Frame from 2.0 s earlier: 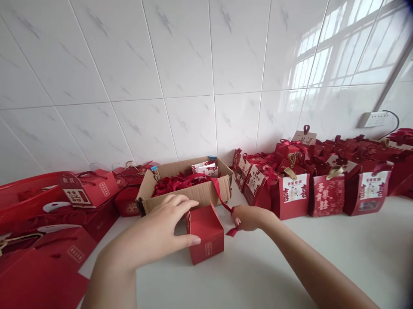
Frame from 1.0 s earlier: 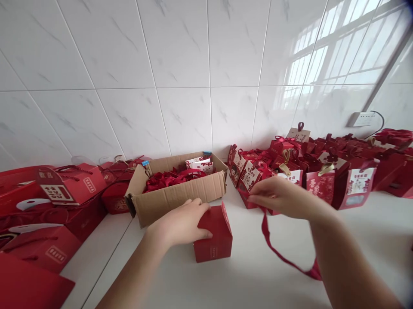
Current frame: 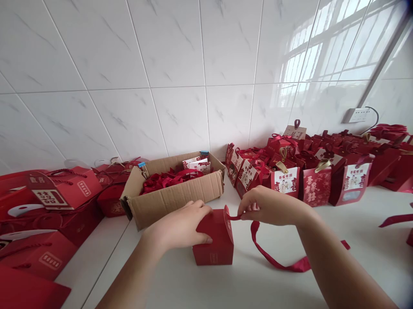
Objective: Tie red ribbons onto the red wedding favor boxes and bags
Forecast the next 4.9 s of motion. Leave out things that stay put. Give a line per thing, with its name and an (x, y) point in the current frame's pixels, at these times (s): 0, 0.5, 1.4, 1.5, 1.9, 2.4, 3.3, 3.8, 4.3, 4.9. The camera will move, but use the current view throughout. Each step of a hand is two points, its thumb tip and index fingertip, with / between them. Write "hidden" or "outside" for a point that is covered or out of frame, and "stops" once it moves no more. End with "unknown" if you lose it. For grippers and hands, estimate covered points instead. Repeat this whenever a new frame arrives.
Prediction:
small red favor box with rounded flaps: (215, 239) (215, 248) (217, 249) (216, 249) (217, 249) (216, 250) (215, 251) (214, 250) stops
red satin ribbon: (277, 265) (277, 263) (279, 259) (279, 259) (279, 259) (279, 259) (276, 263) (247, 243) (251, 254) (246, 256)
left hand: (212, 240)/(210, 226) (211, 251)/(219, 225) (210, 253)/(220, 226) (210, 252)/(219, 226) (210, 253)/(219, 226) (210, 254)/(219, 226) (216, 212)/(215, 221) (202, 223)/(180, 235) (196, 223)/(183, 243) (198, 221)/(181, 244)
right hand: (242, 218)/(238, 222) (251, 226)/(242, 233) (250, 220)/(244, 223) (251, 220)/(244, 223) (253, 218)/(245, 222) (247, 220)/(242, 227) (232, 217)/(229, 217) (281, 183)/(279, 191) (211, 215)/(224, 225) (214, 223)/(224, 230)

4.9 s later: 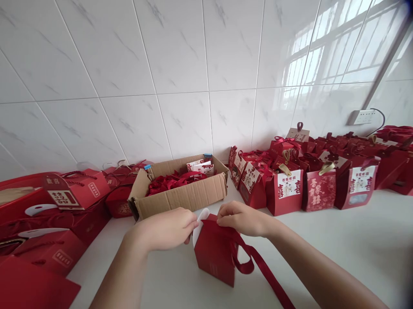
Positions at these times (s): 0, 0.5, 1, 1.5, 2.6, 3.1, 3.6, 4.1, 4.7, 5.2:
small red favor box with rounded flaps: (216, 251) (216, 250) (216, 250) (217, 252) (213, 249) (231, 237) (231, 237) (225, 240) stops
red satin ribbon: (250, 256) (250, 255) (250, 254) (248, 254) (203, 223) (223, 216) (226, 215) (222, 217) stops
left hand: (203, 221)/(186, 243) (201, 220)/(188, 244) (199, 222)/(186, 243) (195, 220)/(184, 239) (141, 169)/(132, 179) (185, 216)/(173, 218) (197, 224)/(173, 220) (193, 224)/(170, 218) (200, 214)/(194, 215) (208, 215)/(205, 219)
right hand: (218, 224)/(228, 230) (219, 221)/(224, 228) (218, 221)/(226, 226) (213, 220)/(221, 231) (253, 225)/(253, 224) (259, 216)/(258, 210) (250, 215)/(257, 213) (258, 218)/(254, 215) (250, 227)/(249, 217) (244, 226)/(246, 219)

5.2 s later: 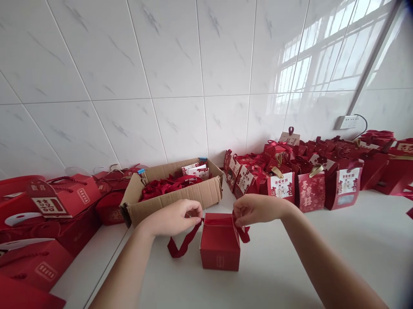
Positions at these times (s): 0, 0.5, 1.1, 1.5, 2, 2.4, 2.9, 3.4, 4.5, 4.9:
small red favor box with rounded flaps: (220, 243) (221, 244) (221, 244) (221, 244) (223, 244) (223, 244) (224, 244) (222, 245) (216, 262) (216, 264)
red satin ribbon: (219, 223) (219, 223) (220, 224) (220, 225) (221, 228) (221, 228) (222, 222) (221, 223) (196, 225) (195, 228)
left hand: (203, 219)/(200, 224) (205, 215)/(199, 222) (208, 220)/(195, 226) (210, 225)/(192, 224) (213, 229)/(198, 229) (211, 232)/(196, 230) (197, 217)/(175, 220) (179, 178)/(183, 200) (178, 189)/(183, 167) (196, 194)/(190, 182)
right hand: (239, 230)/(240, 223) (236, 225)/(240, 220) (238, 223)/(242, 225) (235, 225)/(240, 229) (230, 228)/(243, 228) (236, 229)/(247, 227) (243, 220)/(263, 226) (248, 184)/(252, 203) (248, 186)/(240, 170) (257, 188)/(250, 168)

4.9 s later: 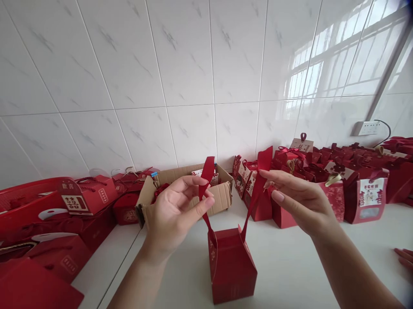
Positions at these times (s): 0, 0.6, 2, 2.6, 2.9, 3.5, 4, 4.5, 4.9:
small red favor box with rounded flaps: (232, 267) (231, 267) (248, 266) (248, 254) (246, 256) (243, 258) (240, 258) (239, 262) (241, 264)
red satin ribbon: (210, 230) (210, 230) (222, 236) (224, 230) (222, 229) (243, 201) (237, 204) (227, 216) (227, 190)
left hand: (211, 197)/(205, 185) (198, 186)/(199, 182) (193, 187)/(186, 183) (186, 184)/(179, 179) (193, 180)/(186, 177) (238, 206)/(222, 202) (235, 202)/(228, 199) (226, 198)/(223, 195) (217, 187)/(214, 176)
right hand: (271, 193)/(264, 173) (268, 194)/(264, 173) (283, 175)/(285, 169) (283, 170)/(286, 171) (282, 170)/(286, 170) (242, 200)/(234, 199) (238, 203)/(232, 209) (243, 209)/(230, 215) (245, 190)/(233, 187)

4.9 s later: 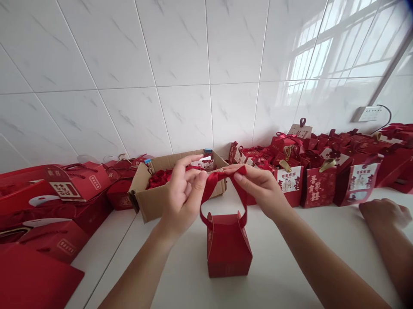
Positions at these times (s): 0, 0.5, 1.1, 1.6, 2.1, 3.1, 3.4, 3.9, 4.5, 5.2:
small red favor box with rounded flaps: (228, 247) (230, 255) (231, 249) (232, 248) (233, 254) (230, 267) (230, 261) (229, 266) (226, 273) (226, 272)
red satin ribbon: (218, 176) (228, 220) (229, 230) (230, 232) (232, 238) (228, 234) (229, 233) (221, 230) (222, 223) (222, 231)
left hand: (207, 172)/(204, 162) (175, 206)/(171, 194) (177, 237)/(181, 233) (223, 238)/(209, 228) (226, 249)/(203, 245) (223, 235)/(225, 230) (217, 231)/(208, 233) (216, 238)/(212, 241) (217, 206)/(211, 205) (220, 236)/(217, 238)
right hand: (237, 175)/(225, 173) (291, 204)/(298, 220) (288, 223)/(281, 214) (236, 225)/(249, 235) (249, 235)/(264, 239) (230, 234)/(228, 238) (230, 235)/(226, 240) (226, 232)/(223, 237) (219, 236)/(234, 252) (222, 235)/(223, 241)

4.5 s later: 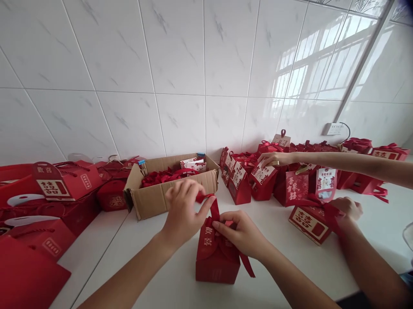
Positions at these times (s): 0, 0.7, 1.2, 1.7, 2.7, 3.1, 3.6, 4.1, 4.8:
small red favor box with rounded flaps: (217, 255) (217, 256) (219, 258) (219, 260) (217, 257) (212, 263) (223, 256) (226, 259) (224, 262)
red satin ribbon: (215, 214) (214, 221) (214, 225) (216, 228) (219, 234) (217, 238) (223, 227) (222, 232) (219, 230)
left hand: (211, 199)/(205, 199) (213, 225)/(210, 228) (210, 226)/(210, 230) (215, 232)/(212, 231) (211, 230)/(214, 242) (208, 231)/(210, 242) (221, 232)/(220, 232) (218, 233)/(222, 236) (214, 232)/(218, 234)
right hand: (212, 223)/(224, 237) (215, 223)/(215, 229) (219, 228)/(211, 231) (221, 227)/(212, 229) (225, 229)/(219, 236) (215, 228)/(221, 245) (224, 221)/(221, 234) (236, 229)/(228, 212) (233, 230)/(219, 219)

